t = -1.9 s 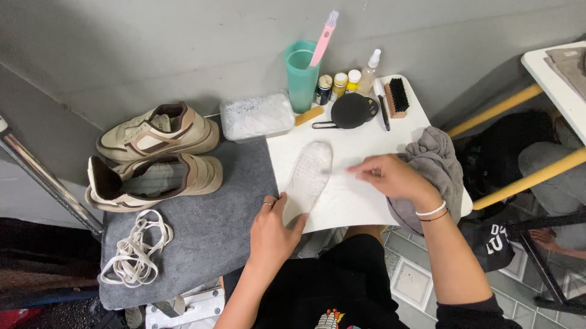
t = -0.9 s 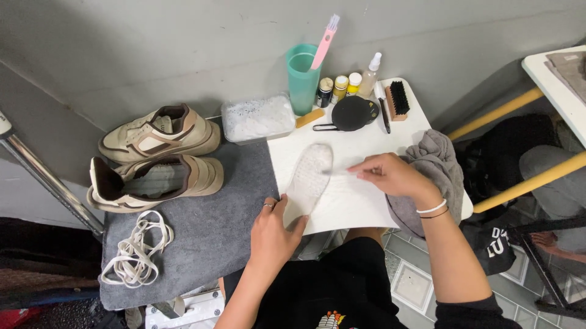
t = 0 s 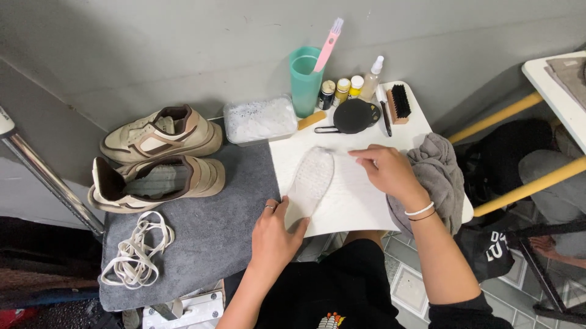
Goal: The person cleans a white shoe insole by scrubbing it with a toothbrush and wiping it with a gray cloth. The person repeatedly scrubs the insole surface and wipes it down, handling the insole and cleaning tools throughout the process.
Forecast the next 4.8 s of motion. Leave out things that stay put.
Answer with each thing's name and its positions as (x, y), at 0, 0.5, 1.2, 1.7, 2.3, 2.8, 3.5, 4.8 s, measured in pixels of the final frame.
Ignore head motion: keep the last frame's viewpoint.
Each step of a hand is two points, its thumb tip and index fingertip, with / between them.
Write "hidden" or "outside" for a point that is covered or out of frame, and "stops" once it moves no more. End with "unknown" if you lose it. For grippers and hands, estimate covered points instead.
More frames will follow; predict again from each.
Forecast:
clear toothbrush: (344, 153) (332, 160) (325, 162) (325, 160) (325, 167) (328, 178) (327, 185) (335, 190)
right hand: (361, 159)/(348, 153) (350, 167)/(338, 162) (339, 170)/(327, 165) (341, 170)/(325, 164) (340, 176)/(325, 173) (343, 187)/(329, 181) (343, 193)/(329, 187) (349, 200)/(337, 192)

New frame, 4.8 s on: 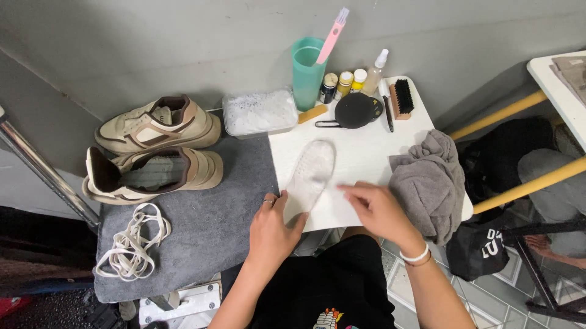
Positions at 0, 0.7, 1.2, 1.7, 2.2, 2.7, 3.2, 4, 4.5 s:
clear toothbrush: (335, 186) (326, 183) (313, 184) (321, 177) (335, 177) (345, 163) (335, 192) (337, 173) (340, 161)
right hand: (349, 197)/(337, 188) (343, 194)/(330, 187) (330, 194)/(317, 189) (335, 188)/(322, 184) (351, 190)/(337, 182) (358, 175)/(346, 167) (351, 206)/(335, 196) (351, 187)/(339, 178) (355, 178)/(343, 168)

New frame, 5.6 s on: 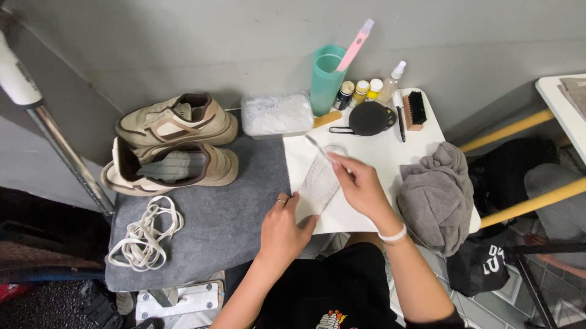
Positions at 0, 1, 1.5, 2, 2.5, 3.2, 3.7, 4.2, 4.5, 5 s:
clear toothbrush: (323, 152) (322, 136) (319, 137) (330, 142) (354, 159) (334, 182) (359, 161) (348, 187) (353, 162) (338, 160)
right hand: (335, 166)/(327, 153) (332, 149)/(324, 137) (326, 149)/(321, 136) (343, 158)/(335, 145) (367, 172)/(357, 162) (350, 198)/(337, 186) (375, 174)/(362, 166) (364, 199)/(348, 190) (360, 180)/(353, 167) (344, 178)/(341, 163)

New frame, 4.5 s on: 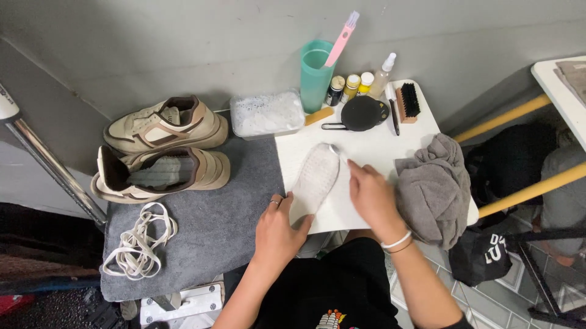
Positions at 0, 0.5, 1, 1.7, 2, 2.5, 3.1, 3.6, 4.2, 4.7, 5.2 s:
white shoe insole: (314, 183) (311, 182) (313, 182) (313, 181) (312, 182) (301, 191) (319, 165) (324, 164) (324, 164) (317, 178) (323, 166)
clear toothbrush: (346, 159) (331, 158) (326, 168) (324, 175) (317, 175) (294, 136) (284, 136) (281, 147) (279, 153) (249, 163) (249, 161)
right hand: (354, 177)/(346, 164) (338, 175)/(334, 160) (341, 178)/(329, 169) (339, 187)/(326, 179) (333, 181)/(319, 173) (307, 158)/(300, 139) (293, 157)/(285, 139) (291, 163)/(286, 146) (292, 167)/(283, 156) (245, 164)/(250, 154) (273, 178)/(274, 163)

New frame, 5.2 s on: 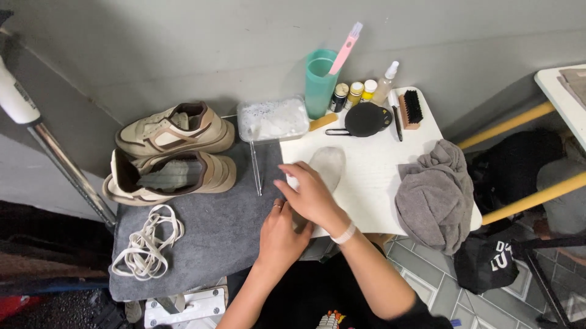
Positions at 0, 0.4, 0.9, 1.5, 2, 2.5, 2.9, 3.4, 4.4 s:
white shoe insole: (327, 170) (310, 197) (283, 197) (277, 198) (280, 198) (278, 199) (305, 197) (334, 174) (312, 207)
gray cloth: (435, 196) (435, 186) (426, 183) (413, 176) (404, 180) (401, 185) (415, 183) (402, 189) (418, 184)
left hand: (311, 225)/(296, 204) (282, 217)/(285, 211) (256, 225)/(260, 221) (250, 224)/(255, 220) (252, 225)/(256, 222) (253, 224)/(259, 214) (283, 223)/(285, 209) (299, 218)/(306, 213) (300, 226)/(297, 212)
right hand: (278, 182)/(279, 167) (404, 225)/(416, 208) (380, 195)/(376, 194) (328, 172)/(346, 163) (315, 195)/(311, 172) (342, 233)/(323, 222) (360, 200)/(353, 191) (313, 212)/(309, 213) (329, 183)/(321, 180)

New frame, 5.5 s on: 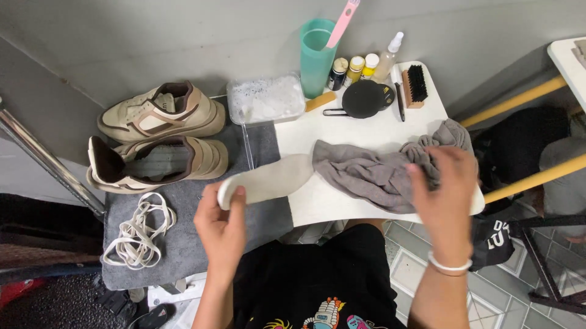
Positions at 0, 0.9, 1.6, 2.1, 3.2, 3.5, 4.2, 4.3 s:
white shoe insole: (268, 180) (296, 217) (330, 240) (306, 236) (293, 163) (263, 161) (265, 231) (266, 230)
gray cloth: (394, 172) (428, 181) (364, 180) (356, 186) (350, 191) (356, 189) (380, 195) (375, 199)
left hand: (238, 190)/(239, 187) (265, 172)/(295, 171) (298, 152)/(320, 148) (301, 131)/(331, 132) (265, 131)/(298, 132) (207, 130)/(249, 114) (228, 189)/(261, 190) (230, 187)/(257, 188)
right hand: (409, 165)/(423, 149) (452, 182)/(465, 168) (306, 169)/(308, 163) (298, 199)/(304, 193) (302, 235)/(310, 238) (380, 199)/(378, 211) (312, 183)/(310, 175) (308, 200)/(302, 193)

